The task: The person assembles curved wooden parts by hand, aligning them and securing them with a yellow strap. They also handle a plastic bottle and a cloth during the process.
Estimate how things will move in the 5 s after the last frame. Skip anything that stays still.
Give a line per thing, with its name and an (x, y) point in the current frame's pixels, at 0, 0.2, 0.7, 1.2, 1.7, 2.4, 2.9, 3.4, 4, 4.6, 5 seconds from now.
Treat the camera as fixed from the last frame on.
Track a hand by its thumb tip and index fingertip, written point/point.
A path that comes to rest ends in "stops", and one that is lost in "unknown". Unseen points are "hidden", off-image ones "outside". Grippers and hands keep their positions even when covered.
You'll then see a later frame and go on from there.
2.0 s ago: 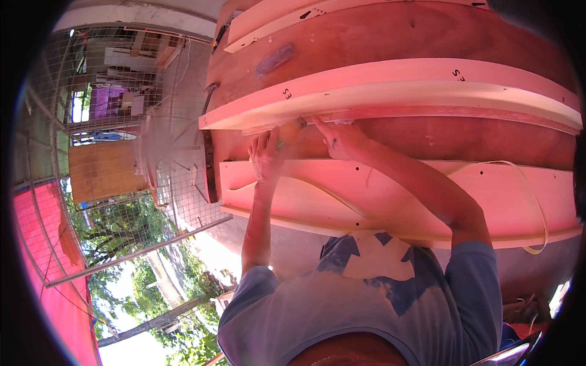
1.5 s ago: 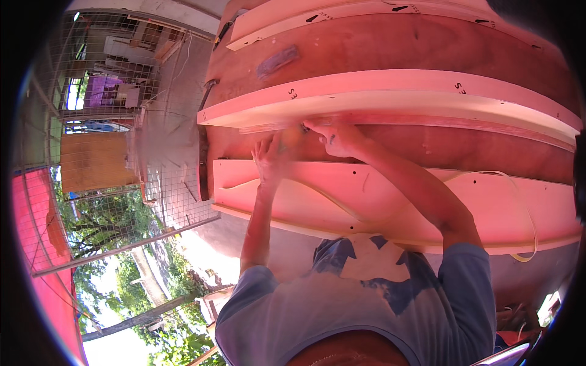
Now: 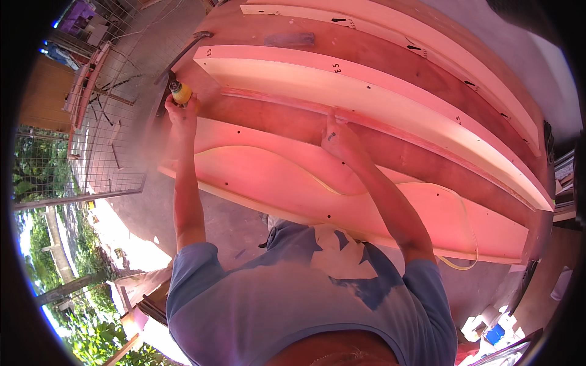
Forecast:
plastic bottle of yellow glue with green label: (182, 94) (189, 98) (186, 102) (183, 103) (186, 104) (181, 105) (189, 98) (258, 121) (372, 136) (439, 157) (448, 159)
left hand: (194, 93)/(174, 93) (200, 96)/(182, 96) (197, 97)/(180, 100) (196, 100)/(179, 102) (196, 100)/(175, 101) (192, 100)/(173, 102) (200, 94)/(186, 89) (272, 123)/(254, 103) (373, 144)/(384, 119) (431, 169)/(447, 144) (440, 169)/(456, 145)
right hand: (325, 132)/(335, 109) (321, 128)/(334, 108) (281, 124)/(286, 98) (363, 146)/(370, 123) (261, 120)/(260, 97) (359, 145)/(361, 122) (426, 160)/(445, 149) (436, 169)/(437, 150) (448, 170)/(446, 163) (499, 316)/(515, 292) (494, 359)/(510, 356)

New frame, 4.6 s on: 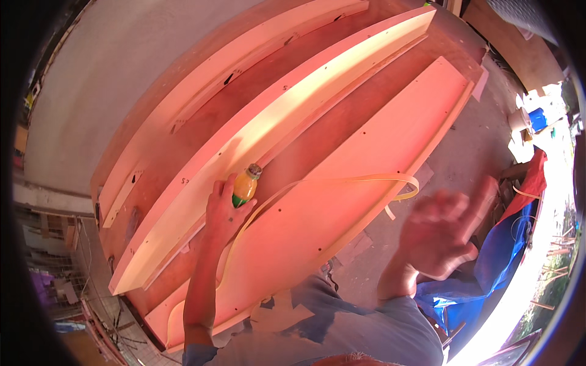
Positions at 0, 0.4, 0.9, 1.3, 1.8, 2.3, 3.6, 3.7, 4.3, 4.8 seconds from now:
plastic bottle of yellow glue with green label: (244, 189) (254, 176) (281, 160) (342, 143) (353, 127) (347, 125) (339, 127) (337, 126) (335, 133) (336, 139)
left hand: (252, 203)/(233, 175) (261, 189)/(243, 159) (295, 161)/(277, 152) (337, 125)/(340, 133) (343, 114)/(344, 128) (336, 115)/(339, 127) (328, 119)/(334, 128) (324, 119)/(333, 126) (320, 126)/(331, 130) (327, 126)/(333, 133)
right hand: (470, 259)/(479, 176) (500, 344)/(555, 286) (375, 200)/(393, 182) (369, 215)/(384, 200) (379, 215)/(389, 200) (382, 211)/(391, 196) (381, 208)/(392, 193) stops

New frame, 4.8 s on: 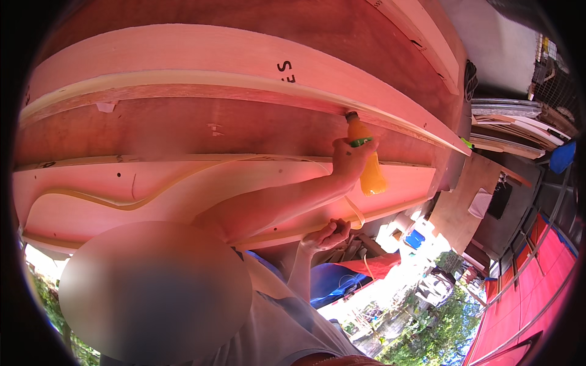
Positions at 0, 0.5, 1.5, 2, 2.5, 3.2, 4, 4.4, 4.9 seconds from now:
plastic bottle of yellow glue with green label: (364, 154) (347, 155) (345, 150) (341, 147) (336, 151) (302, 146) (306, 141) (298, 139) (240, 152)
left hand: (373, 141)/(365, 145) (358, 142)/(341, 141) (351, 135)/(340, 142) (347, 131)/(336, 138) (345, 136)/(335, 141) (307, 125)/(302, 127) (324, 136)/(304, 131) (317, 132)/(306, 133) (255, 144)/(246, 144)
right hand: (335, 225)/(350, 221) (333, 223)/(346, 220) (336, 222)/(347, 218) (336, 220)/(349, 218) (337, 219)/(350, 216) (337, 219)/(350, 215) (372, 211)/(393, 198) (306, 175)/(330, 146) (234, 188)/(265, 161)

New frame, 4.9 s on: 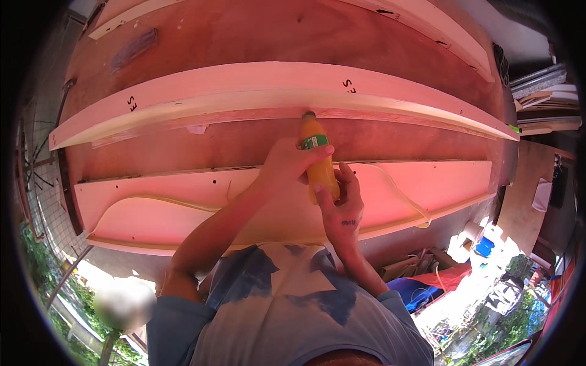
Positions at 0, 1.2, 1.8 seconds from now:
plastic bottle of yellow glue with green label: (319, 158) (212, 160) (129, 166)
left hand: (331, 148)/(322, 153) (228, 179)/(203, 144) (140, 161)/(125, 160)
right hand: (316, 187)/(339, 165) (327, 207)/(289, 207) (398, 145)/(391, 114)

